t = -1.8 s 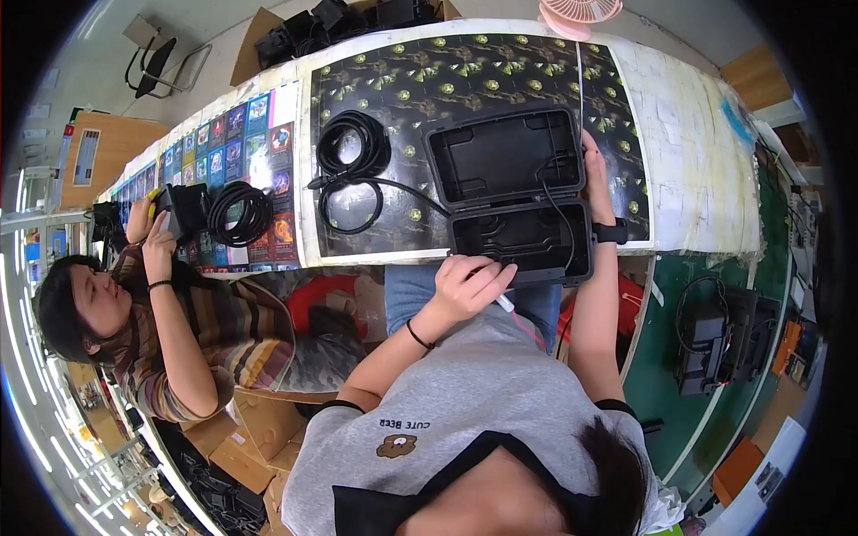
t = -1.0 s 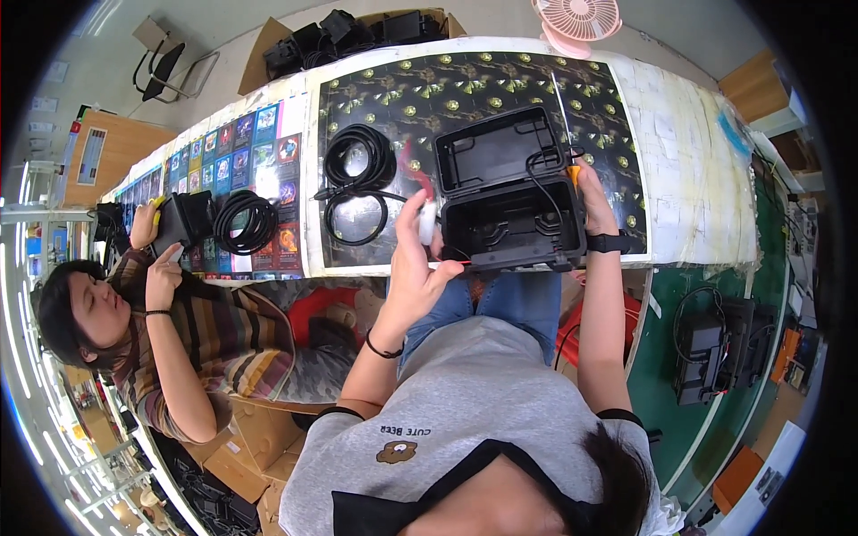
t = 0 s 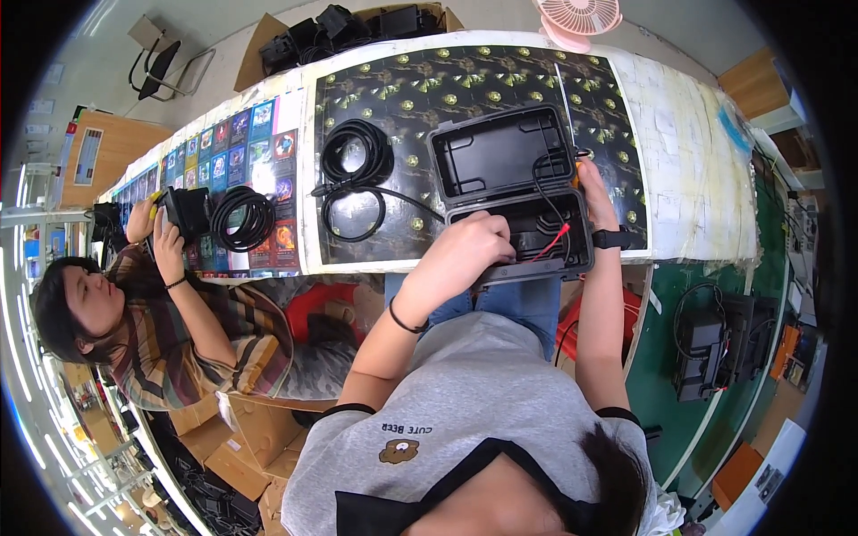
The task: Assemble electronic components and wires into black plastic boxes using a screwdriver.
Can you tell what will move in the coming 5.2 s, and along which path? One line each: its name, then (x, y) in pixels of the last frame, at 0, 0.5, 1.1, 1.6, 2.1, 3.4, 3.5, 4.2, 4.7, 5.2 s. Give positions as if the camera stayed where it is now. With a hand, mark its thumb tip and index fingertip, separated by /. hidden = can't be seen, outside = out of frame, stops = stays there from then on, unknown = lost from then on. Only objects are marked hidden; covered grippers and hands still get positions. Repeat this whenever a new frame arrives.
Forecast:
black plastic box with hinged lid: (507, 196) (511, 200) (507, 196) (512, 205) (511, 202) (515, 211) (514, 208) (515, 212) (514, 211) (517, 189)
red wire with white fuse holder: (520, 255) (511, 244) (496, 241) (503, 256) (504, 254) (492, 259) (491, 258) (518, 263) (469, 230) (469, 230)
left hand: (502, 259)/(507, 255) (504, 261)/(514, 253) (484, 279)/(472, 255) (492, 293)/(495, 264) (513, 294)/(498, 257) (503, 291)/(542, 262) (504, 287)/(544, 257) (517, 275)/(526, 247) (455, 205)/(447, 180) (461, 175)/(434, 122)
right hand: (577, 159)/(560, 141) (574, 181)/(559, 141) (581, 187)/(557, 145) (586, 183)/(562, 142) (584, 180)/(561, 141) (587, 181)/(566, 141) (585, 178)/(566, 139) (584, 174)/(567, 139) stops

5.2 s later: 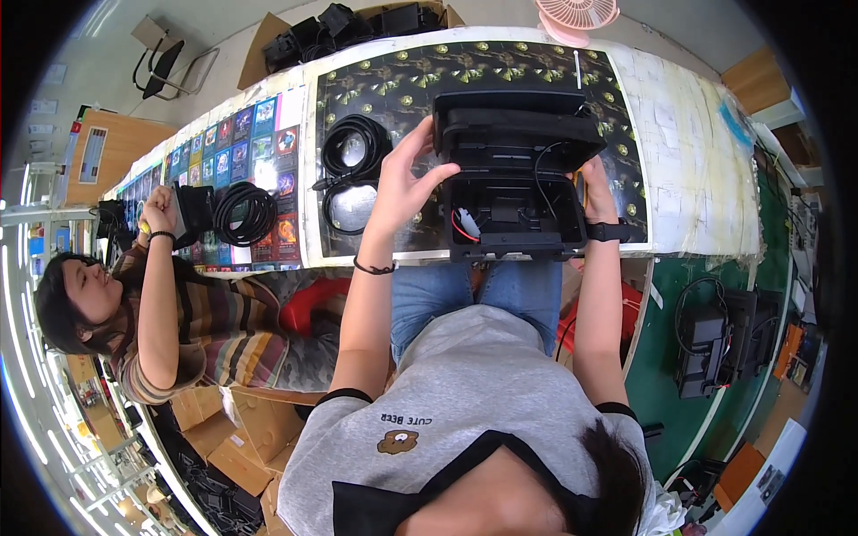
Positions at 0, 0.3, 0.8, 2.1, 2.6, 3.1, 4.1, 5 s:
black plastic box with hinged lid: (515, 181) (508, 183) (506, 178) (505, 207) (506, 200) (502, 208) (499, 181) (504, 188)
long screwdriver with orange handle: (581, 121) (574, 122) (568, 127) (571, 134) (568, 125) (571, 132) (563, 124) (565, 119)
red wire with white fuse holder: (469, 225) (469, 225) (469, 225) (483, 255) (505, 248) (499, 253) hidden hidden
left hand: (458, 168)/(431, 116) (448, 177)/(419, 130) (445, 241)/(404, 134) (467, 284)/(455, 238) (466, 278)/(461, 234) (473, 278)/(472, 242) (466, 249)/(424, 151) (476, 242)/(431, 157)
right hand: (586, 163)/(570, 135) (562, 173)/(559, 135) (557, 176)/(553, 137) (561, 187)/(548, 140) (559, 195)/(554, 148) (559, 193)/(551, 148) (557, 166)/(557, 143) (557, 170)/(557, 140)

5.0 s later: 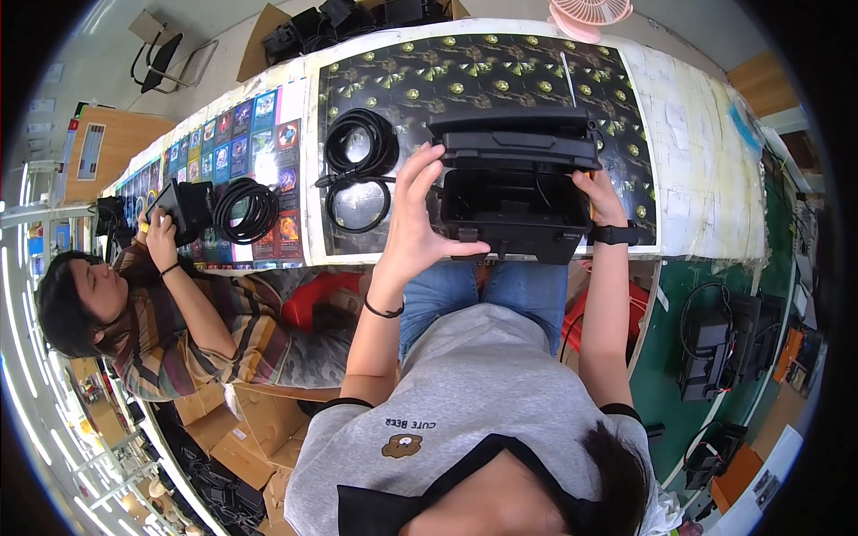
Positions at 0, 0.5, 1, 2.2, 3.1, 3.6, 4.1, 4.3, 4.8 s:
black plastic box with hinged lid: (515, 188) (516, 188) (514, 180) (515, 183) (515, 180) (513, 174) (506, 154) stops
long screwdriver with orange handle: (576, 118) (578, 120) (574, 120) (575, 119) (575, 118) (574, 119) (572, 130) stops
left hand: (485, 244)/(442, 157) (481, 206)/(452, 176) (476, 195)/(449, 178) (470, 195)/(457, 172) (489, 232)/(463, 173) (489, 221)/(483, 172) (483, 201)/(476, 162) (486, 203)/(475, 166) (551, 194)/(538, 156)
right hand: (569, 170)/(568, 138) (601, 159)/(560, 131) (595, 164)/(573, 131) (596, 169)/(567, 131) (594, 166)/(570, 133) (590, 152)/(572, 130) (574, 145)/(564, 134) (574, 145)/(564, 134) (567, 148)/(559, 133)

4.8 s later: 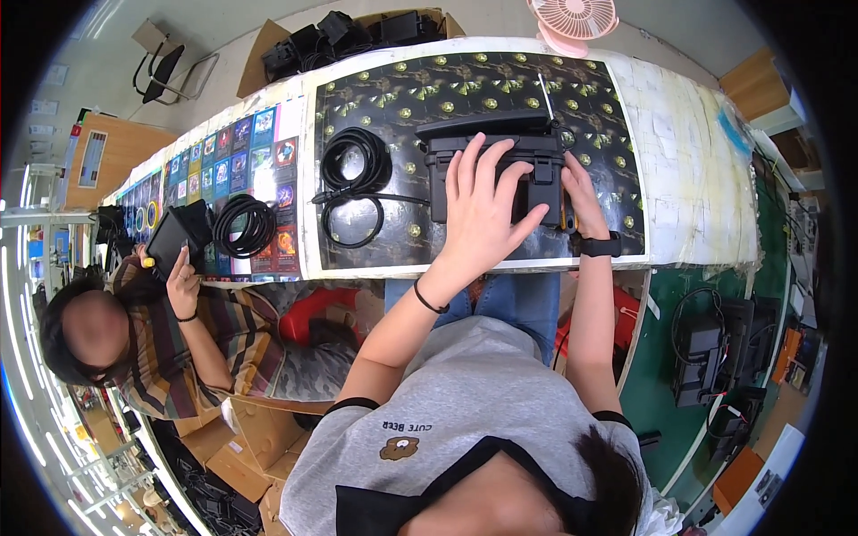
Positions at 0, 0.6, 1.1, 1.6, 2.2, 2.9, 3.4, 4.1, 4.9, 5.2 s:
black plastic box with hinged lid: (493, 172) (495, 170) (495, 167) (482, 155) (484, 143) (467, 122) (464, 121) (462, 117) (455, 117) (451, 114)
long screwdriver with orange handle: (556, 147) (558, 148) (556, 147) (564, 145) (575, 141) (506, 188) (503, 191) (500, 214) (477, 213) (506, 201)
left hand: (538, 208)/(525, 171) (539, 216)/(532, 137) (548, 227)/(570, 172) (558, 193)/(562, 145) (491, 165)/(461, 107) (443, 141)/(426, 98) (445, 145)/(421, 108) (439, 142)/(422, 112) (431, 137)/(422, 107) (426, 136)/(436, 110)
right hand: (555, 162)/(548, 148) (556, 162)/(550, 149) (556, 161)/(549, 150) (564, 153)/(556, 134) (565, 163)/(573, 133) (528, 237)/(516, 193) (522, 237)/(511, 198) (508, 232)/(497, 237) (478, 236)/(470, 234) (515, 223)/(502, 224)

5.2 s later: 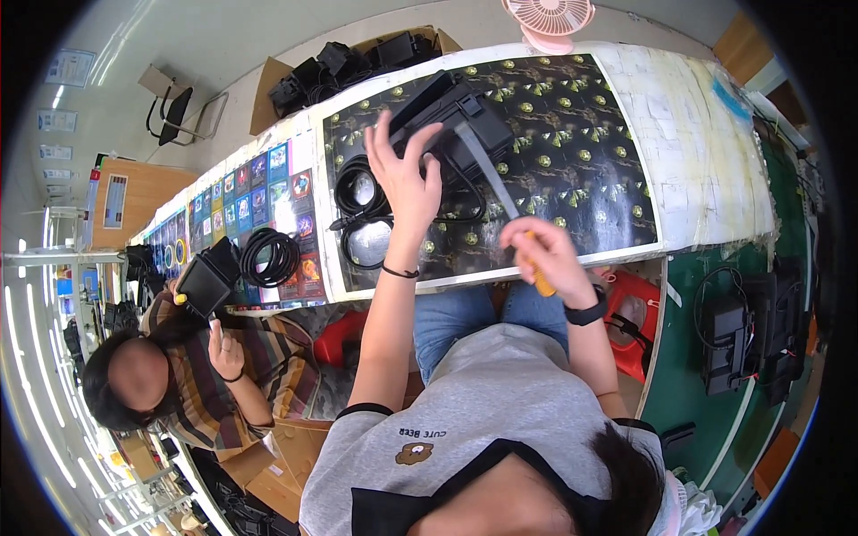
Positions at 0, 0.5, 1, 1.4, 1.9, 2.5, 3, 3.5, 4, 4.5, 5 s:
black plastic box with hinged lid: (446, 131) (450, 131) (459, 134) (469, 160) (474, 179) (454, 165) (458, 169) (468, 202) (463, 212) (326, 165) (335, 169)
long screwdriver with orange handle: (509, 208) (582, 106) (571, 108) (558, 111) (565, 109) (577, 109) (580, 110) (581, 110) (578, 115) (573, 111) (563, 118)
left hand: (427, 156)/(432, 129) (439, 155)/(448, 144) (466, 138)/(442, 94) (465, 179)/(449, 131) (480, 193)/(485, 147) (525, 118)/(520, 115) (532, 127)/(524, 117) (551, 204)/(548, 193) (516, 267)/(536, 251) (386, 168)/(392, 150) (487, 212)/(475, 175)
right hand: (520, 228)/(508, 231) (566, 120)/(557, 115) (553, 123)/(545, 121) (543, 125)/(535, 124) (552, 121)/(540, 118) (567, 112)/(553, 111) (569, 113)/(557, 112) (570, 113)/(559, 112) (568, 119)/(556, 117) (562, 115)/(552, 114) (548, 126)/(556, 103)

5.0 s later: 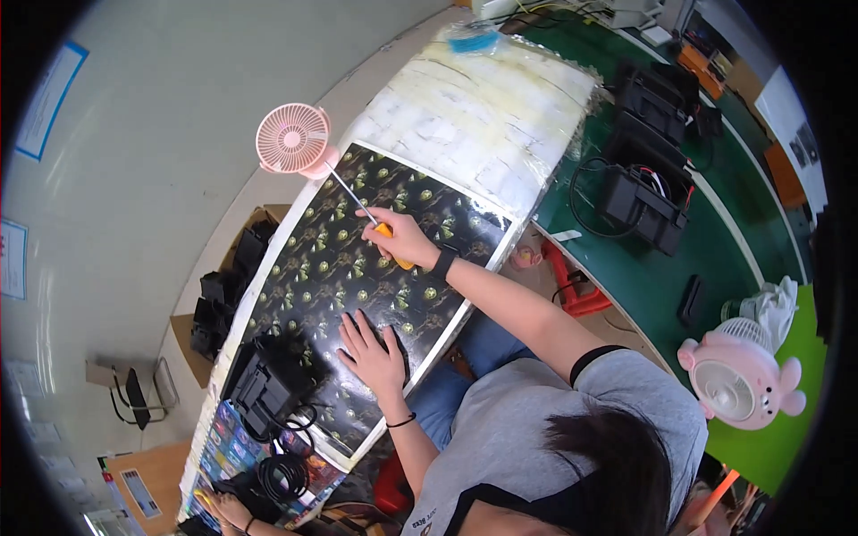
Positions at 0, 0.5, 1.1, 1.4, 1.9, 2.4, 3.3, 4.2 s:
long screwdriver with orange handle: (370, 216) (551, 50) (632, 68) (577, 29) (377, 199) (476, 64) (671, 106) (610, 13)
black plastic box with hinged lid: (653, 102) (653, 102) (657, 95) (575, 100) (421, 177) (366, 270) (372, 259) (360, 286)
black plastic box with cable: (705, 123) (705, 123) (705, 123) (705, 123) (705, 123) (705, 123) (674, 81) (619, 137)
left hand: (386, 328)/(356, 312) (385, 329)/(354, 313) (387, 326)/(357, 312) (387, 326)/(357, 312) (386, 327)/(348, 316) (380, 363)/(351, 366) (376, 344)/(366, 335) (362, 364)/(350, 366)
right hand: (365, 234)/(357, 210) (536, 57)/(534, 47) (616, 68)/(616, 61) (564, 49)/(560, 38) (401, 228)/(396, 222) (503, 96)/(492, 72) (671, 118)/(670, 114) (600, 23)/(586, 13)

